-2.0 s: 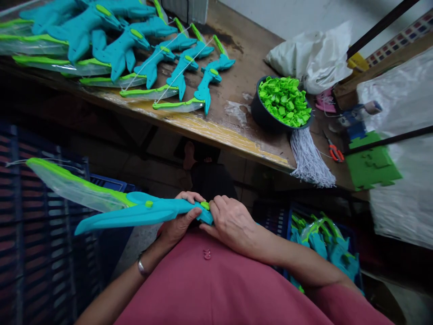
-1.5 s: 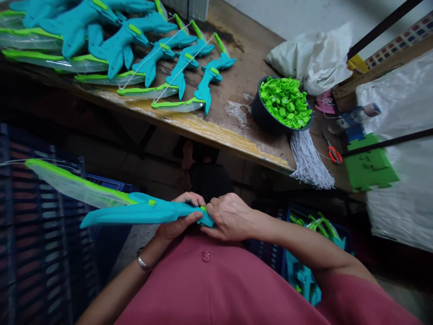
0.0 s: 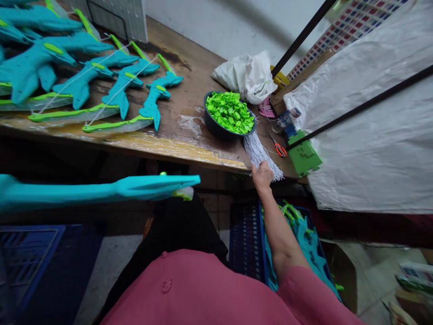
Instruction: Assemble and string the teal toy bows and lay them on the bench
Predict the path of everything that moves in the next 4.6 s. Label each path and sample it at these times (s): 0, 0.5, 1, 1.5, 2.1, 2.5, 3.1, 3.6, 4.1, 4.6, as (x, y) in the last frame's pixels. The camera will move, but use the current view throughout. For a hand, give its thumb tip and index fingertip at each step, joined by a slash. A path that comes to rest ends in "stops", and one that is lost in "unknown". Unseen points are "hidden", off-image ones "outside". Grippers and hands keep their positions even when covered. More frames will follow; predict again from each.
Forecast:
teal and green toy bow: (116, 221) (83, 235) (146, 251) (146, 266) (134, 275) (135, 274) (157, 238) stops
small green plastic cap: (115, 229) (63, 257) (136, 257) (136, 270) (124, 280) (123, 278) (146, 262) hidden hidden hidden
white bow string: hidden hidden (238, 166) (208, 188) (204, 202) (209, 197) (212, 191) (207, 192) (172, 216) (172, 216)
right hand: (254, 165)/(260, 165) (257, 165)/(262, 165) (232, 189)/(229, 189) (182, 261)/(182, 258) (218, 180)/(215, 180) (227, 169)/(227, 168) (222, 160)/(220, 158) (211, 165)/(209, 170) stops

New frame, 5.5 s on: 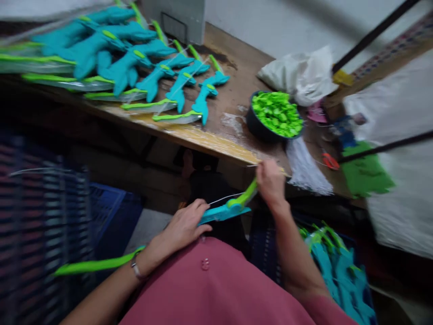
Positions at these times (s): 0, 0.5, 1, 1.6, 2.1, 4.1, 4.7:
teal and green toy bow: (204, 218) (207, 206) (205, 207) (136, 221) (190, 239) hidden (170, 252)
white bow string: (223, 199) (235, 197) (238, 195) (209, 209) (175, 245) (193, 220) (212, 206)
left hand: (206, 224)/(207, 209) (118, 195)/(118, 194) (114, 180)/(122, 181) (6, 247)/(94, 224) (22, 286)/(93, 259) unknown
right hand: (260, 166)/(257, 169) (284, 182)/(290, 180) (279, 180)/(282, 182) (141, 201)/(138, 210) (81, 267)/(91, 268) (117, 237)/(111, 245) (132, 217)/(135, 214)

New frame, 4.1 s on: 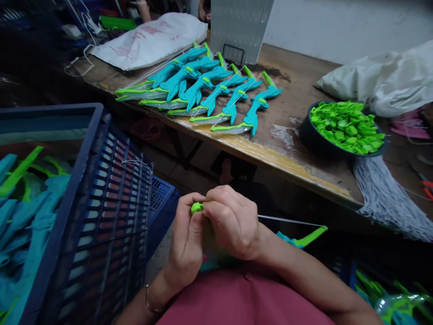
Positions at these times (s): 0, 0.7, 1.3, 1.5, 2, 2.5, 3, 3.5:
teal and green toy bow: hidden (235, 242) (235, 238) (235, 239) (236, 240) (237, 243) (238, 242) (244, 240)
white bow string: (271, 218) (277, 211) (274, 210) (273, 210) (274, 213) (276, 212) (288, 214) (314, 227)
right hand: (211, 215)/(205, 220) (213, 204)/(214, 203) (215, 197)/(211, 200) (216, 197)/(211, 201) (216, 198)/(214, 201) (216, 200)/(217, 200) (227, 202)/(227, 208) (252, 206)/(249, 212)

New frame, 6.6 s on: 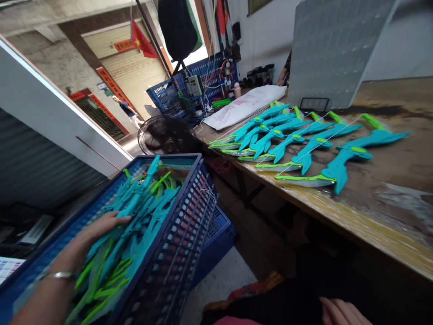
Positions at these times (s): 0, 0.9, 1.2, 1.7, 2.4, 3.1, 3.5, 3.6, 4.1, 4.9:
teal and green toy bow: (130, 206) (266, 170) (306, 212) (280, 209) (310, 230) (318, 242) (319, 244) (319, 244) (316, 248) (316, 243)
long green plastic insert: hidden hidden hidden hidden (361, 260) (316, 257) (321, 260) (318, 260) (315, 264) (308, 247)
left hand: (135, 218)/(127, 221) (303, 204)/(285, 186) (333, 236)/(327, 230) (294, 227)/(287, 215) (314, 242)/(318, 244) (311, 262)/(322, 246) (322, 268)/(333, 260) (323, 270)/(333, 260) (317, 269)/(330, 262) (314, 253)/(323, 257)

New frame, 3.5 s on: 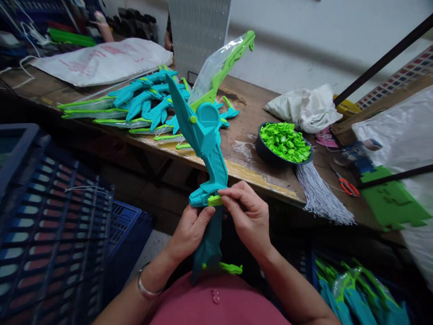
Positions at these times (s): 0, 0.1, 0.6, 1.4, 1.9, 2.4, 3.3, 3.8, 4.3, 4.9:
teal and green toy bow: (212, 189) (212, 189) (211, 192) (211, 189) (179, 171) (182, 163) (214, 196) (213, 201) (218, 206) (206, 211)
long green plastic insert: (214, 200) (213, 200) (212, 204) (207, 195) (176, 171) hidden hidden hidden hidden hidden
small green plastic cap: hidden hidden hidden hidden hidden hidden (220, 205) (218, 211) (220, 214) (206, 218)
left hand: (216, 204)/(220, 195) (217, 205)/(220, 195) (213, 207)/(219, 198) (210, 197)/(216, 197) (175, 171)/(184, 169) (186, 167)/(183, 165) (220, 208)/(208, 192) (219, 212)/(208, 201) (223, 211)/(211, 200) (213, 229)/(205, 199)
right hand: (222, 197)/(217, 194) (222, 197)/(216, 194) (216, 202)/(222, 182) (218, 191)/(216, 182) (281, 141)/(283, 143) (276, 137)/(278, 141) (226, 208)/(224, 211) (219, 213)/(217, 203) (232, 206)/(230, 205) (305, 197)/(309, 199)

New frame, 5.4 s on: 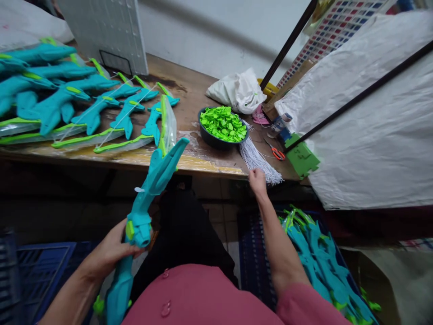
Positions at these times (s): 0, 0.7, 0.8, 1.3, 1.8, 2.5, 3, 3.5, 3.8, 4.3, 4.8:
teal and green toy bow: (139, 227) (165, 253) (162, 257) (159, 257) (160, 262) (161, 259) (163, 255) stops
small green plastic cap: (130, 230) (160, 258) (158, 263) (160, 263) (161, 269) stops
white bow string: hidden (211, 200) (218, 185) (228, 210) (231, 208) (234, 200) (227, 214) stops
left hand: (145, 245)/(154, 224) (161, 278)/(169, 250) (158, 280)/(164, 257) (158, 270)/(158, 251) (154, 275)/(158, 254) (154, 271)/(158, 250) (155, 269)/(158, 247) stops
right hand: (242, 169)/(244, 171) (210, 194)/(203, 196) (215, 189)/(210, 191) (241, 182)/(240, 182) (245, 176)/(245, 175) (251, 160)/(248, 159) (230, 182)/(227, 185) stops

